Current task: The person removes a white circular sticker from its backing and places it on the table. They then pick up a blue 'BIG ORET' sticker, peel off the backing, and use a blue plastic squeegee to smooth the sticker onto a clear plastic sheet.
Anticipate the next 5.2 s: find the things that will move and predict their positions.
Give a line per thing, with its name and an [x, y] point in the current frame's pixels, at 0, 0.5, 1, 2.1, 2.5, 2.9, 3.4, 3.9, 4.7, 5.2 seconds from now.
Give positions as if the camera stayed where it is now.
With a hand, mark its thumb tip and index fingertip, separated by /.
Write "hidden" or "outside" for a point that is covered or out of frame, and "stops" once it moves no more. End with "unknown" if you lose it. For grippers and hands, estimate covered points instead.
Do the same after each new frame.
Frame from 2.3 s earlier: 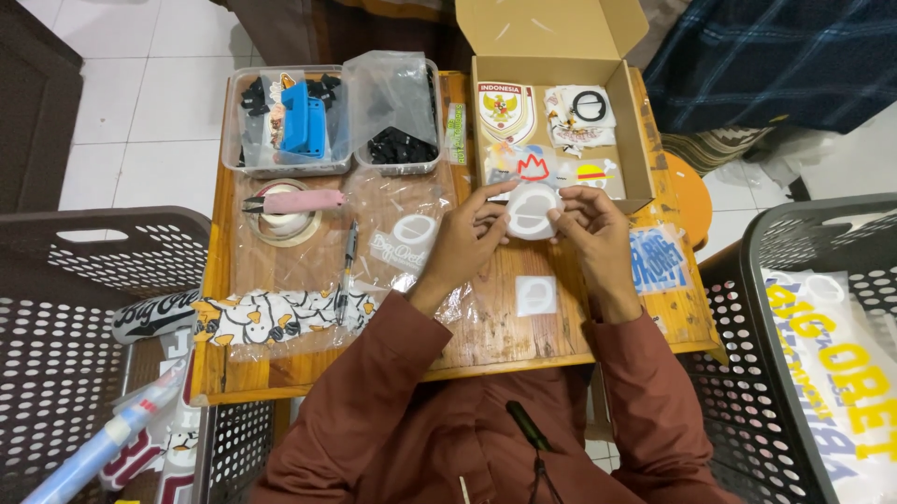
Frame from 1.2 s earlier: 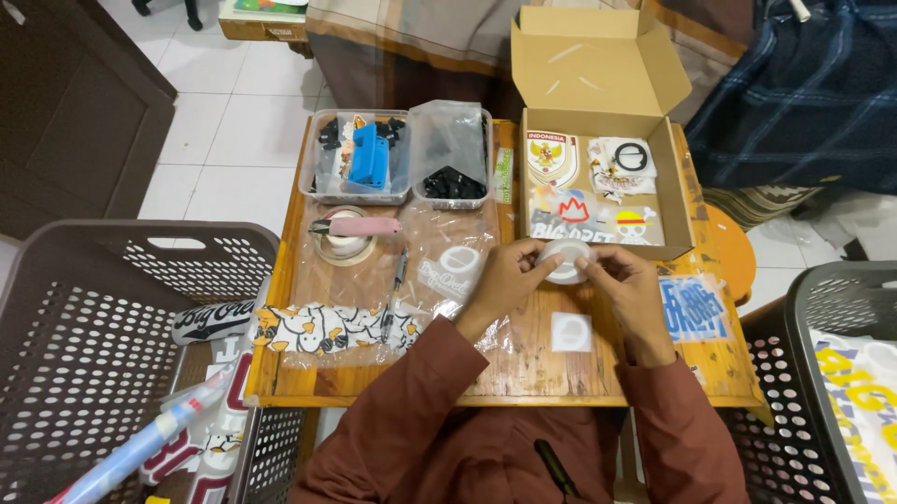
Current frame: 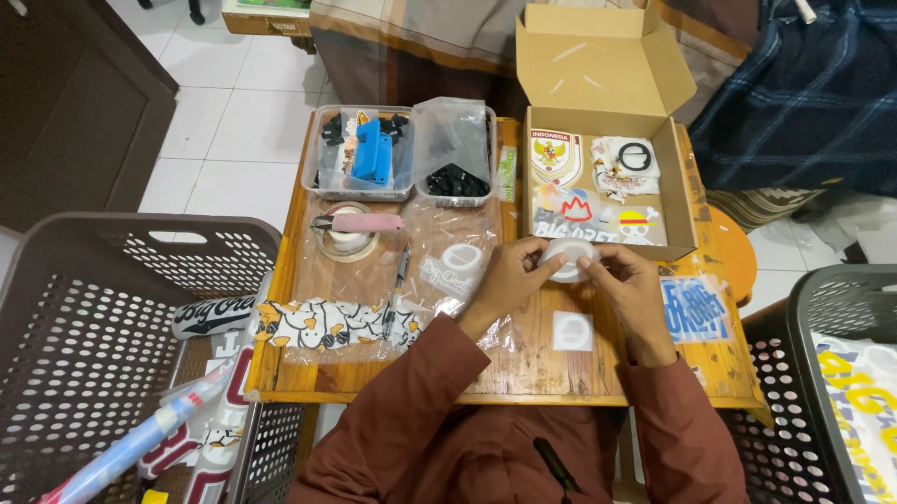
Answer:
white circular sticker stack: [569, 260] [568, 259] [535, 224] [528, 220] [527, 222] [524, 219] [563, 272] [563, 280] [559, 283] [567, 283]
left hand: [563, 260]/[558, 263] [564, 259]/[557, 260] [529, 219]/[524, 217] [513, 206]/[519, 211] [523, 213]/[520, 216] [520, 216]/[516, 217] [559, 275]/[558, 272] [558, 275]/[551, 277] [553, 283]/[550, 282] [572, 287]/[569, 273]
right hand: [580, 259]/[583, 252] [576, 260]/[580, 253] [546, 228]/[547, 219] [550, 226]/[548, 217] [547, 228]/[544, 218] [592, 201]/[588, 192] [705, 294]/[722, 270] [678, 317]/[705, 275] [676, 317]/[702, 279] [666, 317]/[699, 283]

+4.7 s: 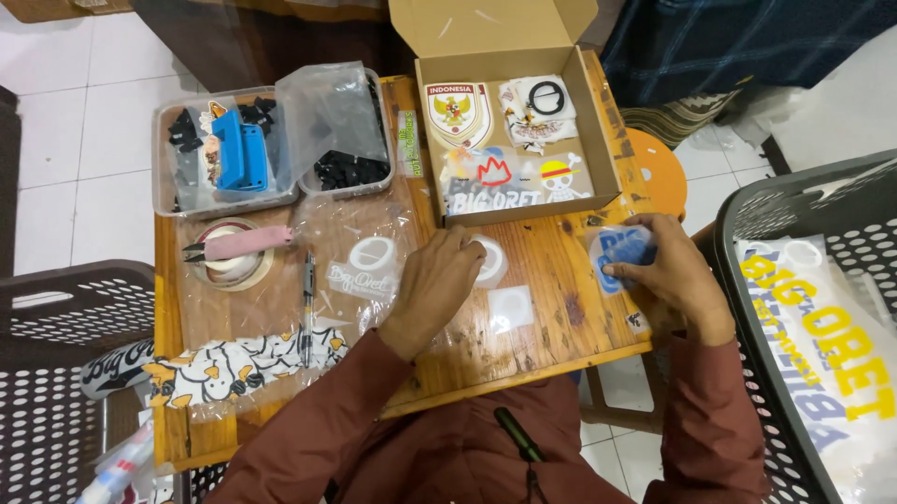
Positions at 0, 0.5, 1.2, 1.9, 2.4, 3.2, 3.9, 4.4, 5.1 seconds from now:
blue BIG ORET sticker stack: [622, 258] [620, 258] [488, 281] [435, 204] [420, 212] [427, 205] [433, 198] stops
left hand: [479, 263]/[476, 262] [497, 267]/[491, 251] [464, 287]/[460, 286] [434, 204]/[416, 218] [421, 199]/[415, 205] [413, 200]/[401, 158] [403, 207]/[390, 150] [402, 197]/[382, 147] [405, 197]/[390, 164]
right hand: [609, 269]/[629, 223] [598, 273]/[625, 230] [477, 288]/[507, 218] [417, 226]/[445, 144] [445, 192]/[454, 148] [452, 186]/[454, 140] [465, 183]/[466, 138] [459, 185]/[464, 134] [459, 189]/[468, 166]

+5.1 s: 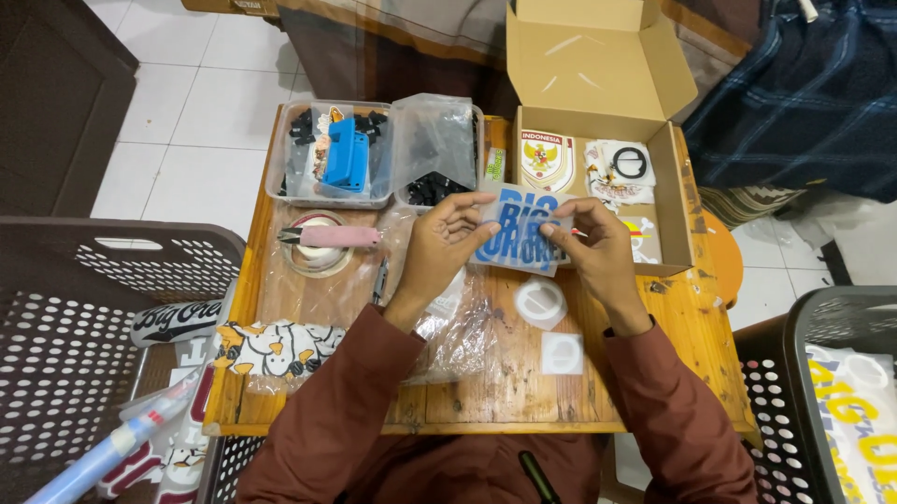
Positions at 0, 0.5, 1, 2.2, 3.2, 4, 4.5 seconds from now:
blue BIG ORET sticker stack: [520, 228] [523, 227] [524, 221] [526, 227] [533, 260] [514, 253] [531, 237]
left hand: [495, 226]/[487, 193] [492, 222]/[487, 182] [479, 211]/[482, 192] [489, 219]/[489, 201] [515, 249]/[522, 228] [490, 225]/[489, 211] [498, 224]/[494, 200]
right hand: [542, 229]/[555, 210] [550, 224]/[560, 216] [566, 214]/[576, 209] [575, 205]/[579, 201] [541, 235]/[560, 217] [531, 244]/[534, 230] [535, 230]/[543, 210]

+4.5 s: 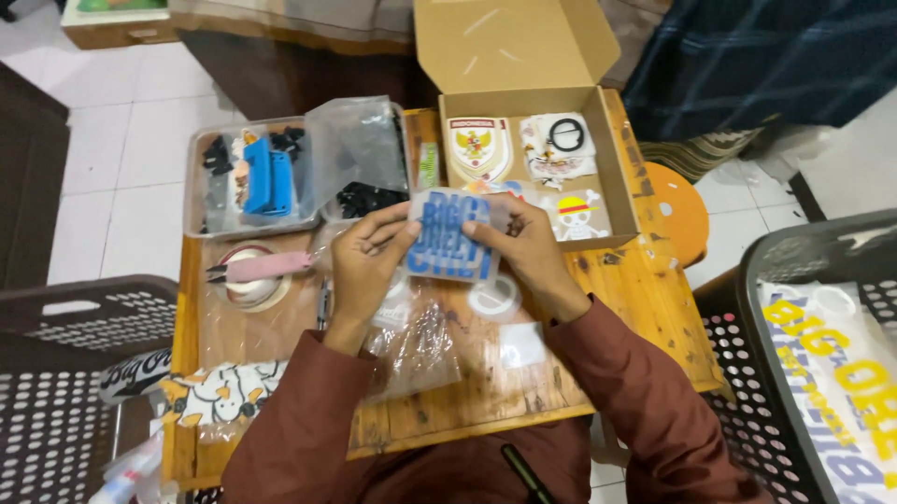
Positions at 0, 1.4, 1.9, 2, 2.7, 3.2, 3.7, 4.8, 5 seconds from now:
blue BIG ORET sticker stack: [454, 235] [447, 225] [452, 233] [451, 233] [452, 230] [449, 231] [449, 224] [457, 218] [459, 215]
right hand: [455, 228]/[461, 205] [506, 344]/[535, 381] unknown

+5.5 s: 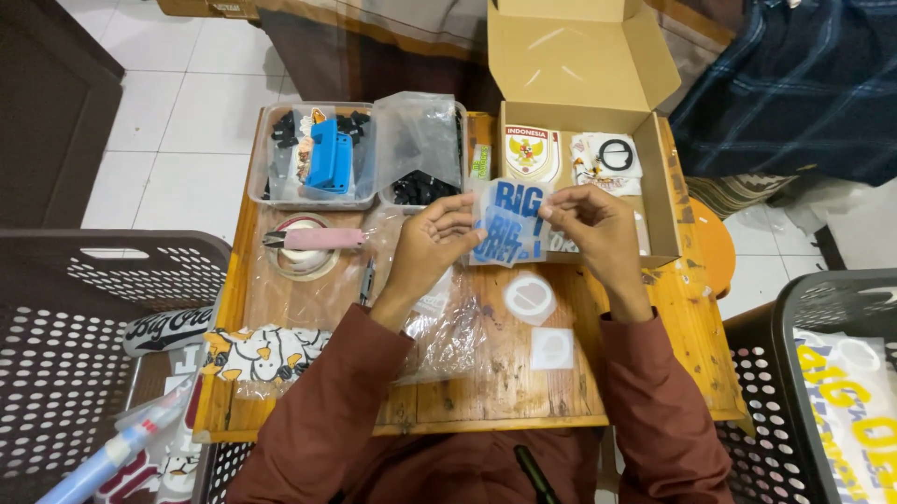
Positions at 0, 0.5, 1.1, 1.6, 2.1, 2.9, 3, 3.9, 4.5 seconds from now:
left hand: [484, 236]/[473, 193] [484, 231]/[473, 192] [484, 233]/[475, 195] [486, 232]/[476, 194] [485, 229]/[483, 205] [466, 215]/[466, 197] [468, 215]/[468, 197] [477, 223]/[476, 201] [479, 225]/[476, 204]
right hand: [539, 214]/[549, 198] [533, 217]/[539, 186] [525, 232]/[529, 213] [520, 239]/[530, 223] [523, 234]/[545, 205] [574, 192]/[553, 190] [535, 220]/[541, 208] [526, 223]/[531, 220] [529, 218]/[535, 222]

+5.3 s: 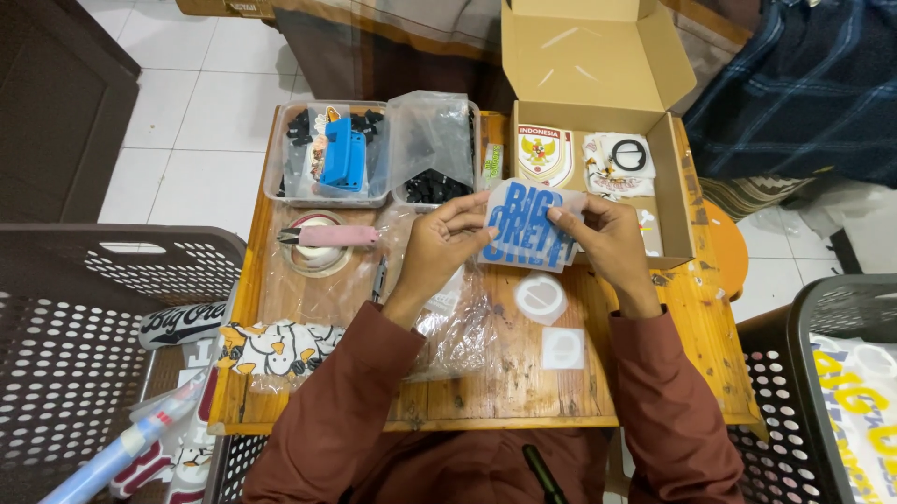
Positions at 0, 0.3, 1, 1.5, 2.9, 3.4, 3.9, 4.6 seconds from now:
blue BIG ORET sticker stack: [528, 225] [529, 226] [527, 229] [517, 226] [520, 233] [520, 232] [520, 233] [507, 220]
left hand: [499, 234]/[492, 190] [499, 234]/[492, 191] [491, 220]/[492, 206] [484, 216]/[484, 205] [490, 217]/[489, 206] [489, 219]/[490, 205] [490, 220]/[490, 206] [474, 211]/[473, 201]
right hand: [542, 213]/[548, 218] [542, 216]/[548, 218] [539, 221]/[545, 221] [546, 212]/[555, 191] [540, 219]/[546, 222] [543, 217]/[548, 221] [545, 218]/[548, 223] [587, 193]/[605, 167]

